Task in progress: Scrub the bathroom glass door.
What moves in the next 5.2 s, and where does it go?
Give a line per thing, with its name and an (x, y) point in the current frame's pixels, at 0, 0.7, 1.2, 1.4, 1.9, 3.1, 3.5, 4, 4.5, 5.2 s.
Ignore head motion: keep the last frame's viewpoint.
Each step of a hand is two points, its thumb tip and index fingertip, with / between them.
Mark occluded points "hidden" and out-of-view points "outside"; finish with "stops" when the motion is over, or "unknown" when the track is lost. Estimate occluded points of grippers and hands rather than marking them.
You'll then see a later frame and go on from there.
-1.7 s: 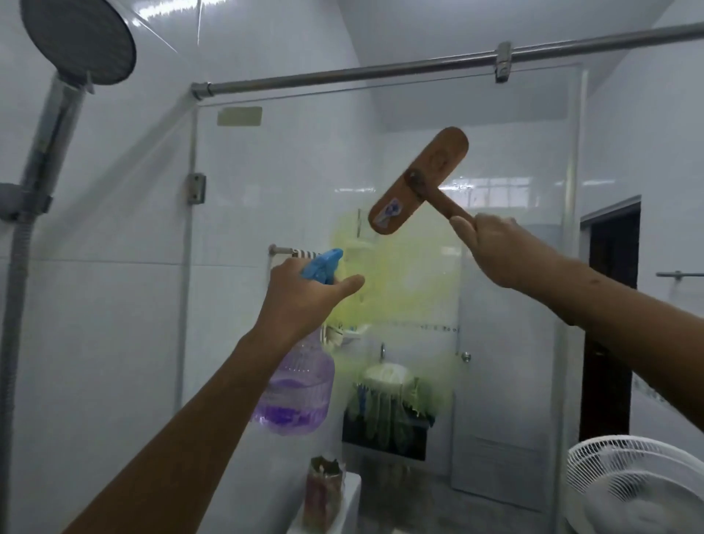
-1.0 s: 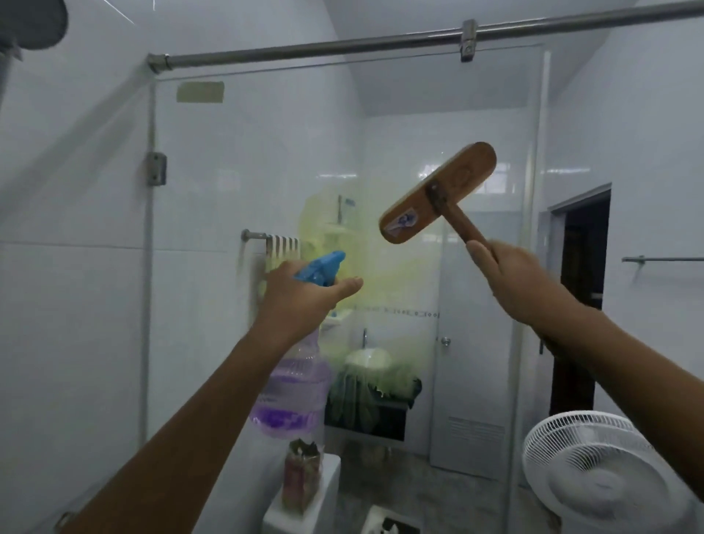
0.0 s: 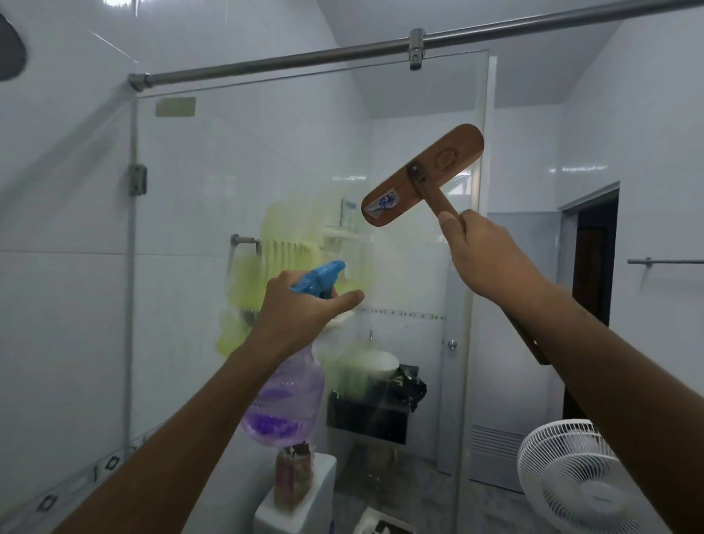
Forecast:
wooden scrub brush: (424, 181) (432, 184) (375, 247) (385, 209) (369, 208) (309, 282) (301, 293) (301, 203) (251, 308) (211, 321)
purple spray bottle with blue nozzle: (287, 383) (280, 390) (262, 382) (254, 389) (229, 385) (195, 376) (173, 375) (151, 380) (128, 382) (89, 402)
left hand: (358, 289)/(333, 301) (342, 285)/(320, 299) (317, 273)/(294, 294) (311, 277)/(287, 294) (286, 278)/(267, 292) (254, 276)/(237, 288) (236, 279)/(220, 285) (215, 280)/(199, 291) (191, 276)/(179, 282) (162, 294)/(145, 305)
right hand: (444, 212)/(449, 234) (450, 213)/(455, 239) (405, 275)/(423, 282) (414, 236)/(434, 247) (390, 241)/(412, 251) (335, 295)/(367, 295) (328, 302)/(360, 300) (314, 234)/(347, 252) (274, 313)/(310, 312) (231, 325)/(268, 323)

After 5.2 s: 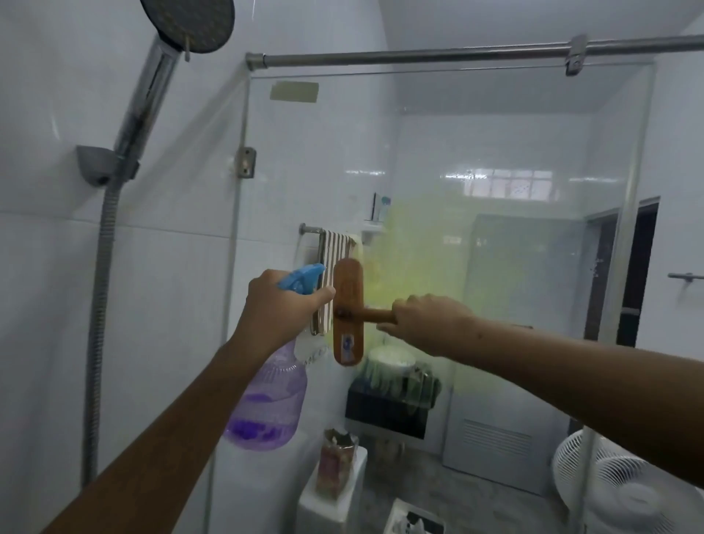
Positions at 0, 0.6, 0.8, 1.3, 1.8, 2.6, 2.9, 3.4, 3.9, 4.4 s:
wooden scrub brush: (351, 313) (373, 231) (361, 337) (455, 166) (452, 168) (418, 217) (409, 201) (373, 219) (361, 241) (369, 229)
purple spray bottle with blue nozzle: (272, 389) (255, 390) (271, 382) (303, 365) (307, 357) (308, 346) (286, 352) (270, 361) (261, 365) (270, 373)
left hand: (332, 284)/(313, 294) (317, 285)/(297, 295) (329, 289)/(310, 293) (358, 286)/(338, 293) (371, 280)/(348, 285) (367, 258)/(342, 266) (340, 258)/(315, 274) (320, 262)/(297, 280) (316, 266)/(294, 284) (325, 272)/(303, 283)
right hand: (378, 318)/(404, 318) (392, 254)/(415, 270) (391, 348)/(414, 347) (475, 191)/(505, 204) (474, 190)/(505, 206) (439, 241)/(465, 257) (426, 225)/(452, 246) (389, 242)/(413, 263) (377, 262)/(400, 281) (385, 250)/(408, 269)

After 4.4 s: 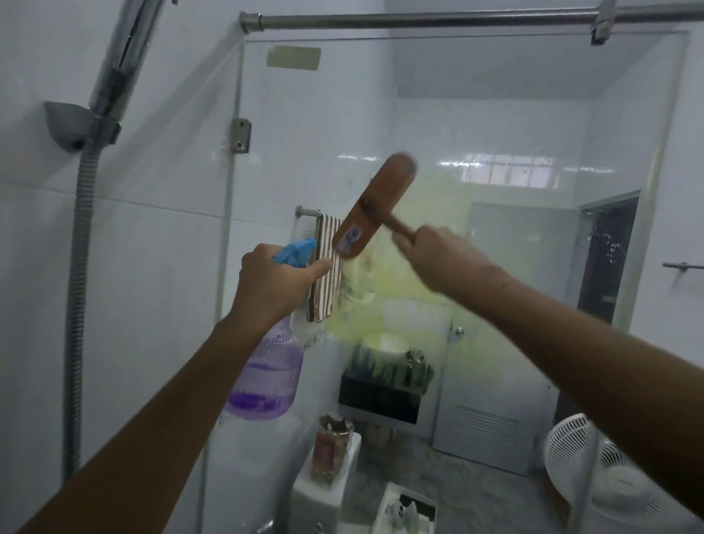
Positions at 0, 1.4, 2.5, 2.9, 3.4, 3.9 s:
wooden scrub brush: (376, 208) (524, 369) (429, 406) (464, 310) (539, 302) (541, 227)
purple spray bottle with blue nozzle: (269, 361) (369, 462) (333, 454) (343, 446) (384, 430) (391, 397)
left hand: (330, 254)/(305, 265) (444, 382)/(417, 388) (380, 340)/(361, 362) (389, 333)/(370, 350) (435, 322)/(413, 340) (454, 295)/(422, 316)
right hand: (394, 231)/(416, 253) (518, 407)/(497, 436) (426, 447)/(406, 470) (461, 346)/(443, 376) (535, 336)/(514, 369) (538, 251)/(521, 296)

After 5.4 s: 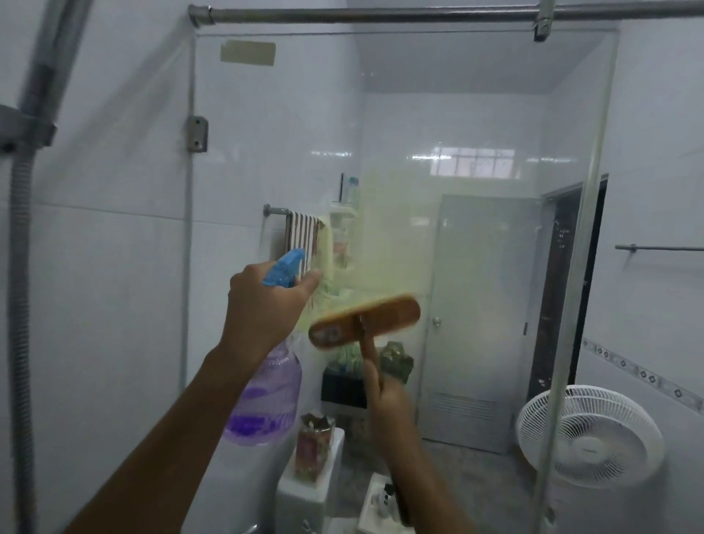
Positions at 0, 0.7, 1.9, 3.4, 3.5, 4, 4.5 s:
wooden scrub brush: (364, 325) (316, 348) (361, 177) (319, 309) (329, 261) (342, 273) (376, 299)
purple spray bottle with blue nozzle: (268, 383) (224, 407) (209, 419) (201, 434) (201, 431) (213, 439) (236, 452)
left hand: (316, 267)/(297, 290) (273, 291)/(250, 318) (278, 313)/(259, 326) (262, 308)/(241, 328) (260, 304)/(242, 323) (275, 314)/(256, 335) (295, 330)/(276, 345)
right hand: (367, 364)/(356, 388) (312, 382)/(306, 413) (357, 194)/(349, 228) (305, 368)/(304, 371) (311, 317)/(307, 319) (320, 328)/(315, 331) (351, 353)/(349, 357)

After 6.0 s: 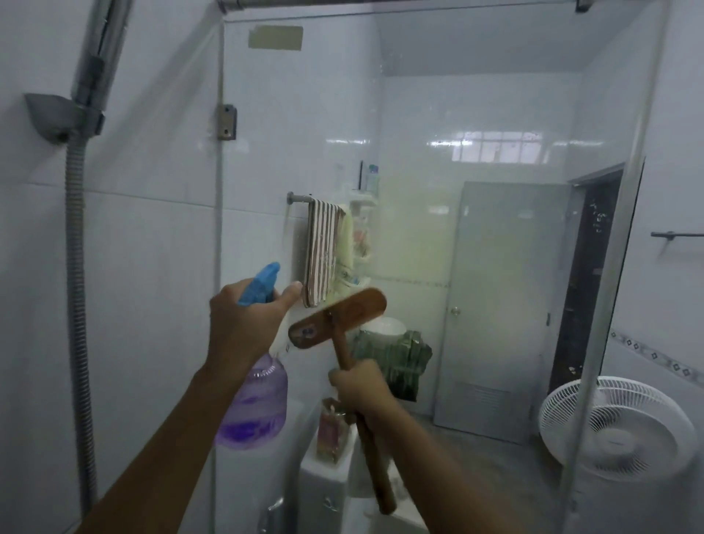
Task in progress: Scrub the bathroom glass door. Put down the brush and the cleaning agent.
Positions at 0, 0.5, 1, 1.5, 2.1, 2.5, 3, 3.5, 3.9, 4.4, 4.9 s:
wooden scrub brush: (337, 323) (338, 322) (447, 144) (426, 139) (391, 157) (323, 401) outside outside outside outside outside
purple spray bottle with blue nozzle: (257, 392) (271, 384) (313, 357) (293, 365) (279, 394) (299, 461) outside outside outside outside outside
left hand: (297, 281)/(278, 303) (311, 270)/(292, 292) (350, 245)/(330, 267) (336, 266)/(318, 280) (314, 281)/(293, 306) (294, 350)/(280, 372) outside outside outside outside outside
right hand: (332, 379)/(333, 384) (352, 377)/(357, 379) (456, 211)/(457, 213) (430, 165)/(445, 205) (392, 177)/(416, 196) (318, 425)/(337, 443) outside outside outside outside outside

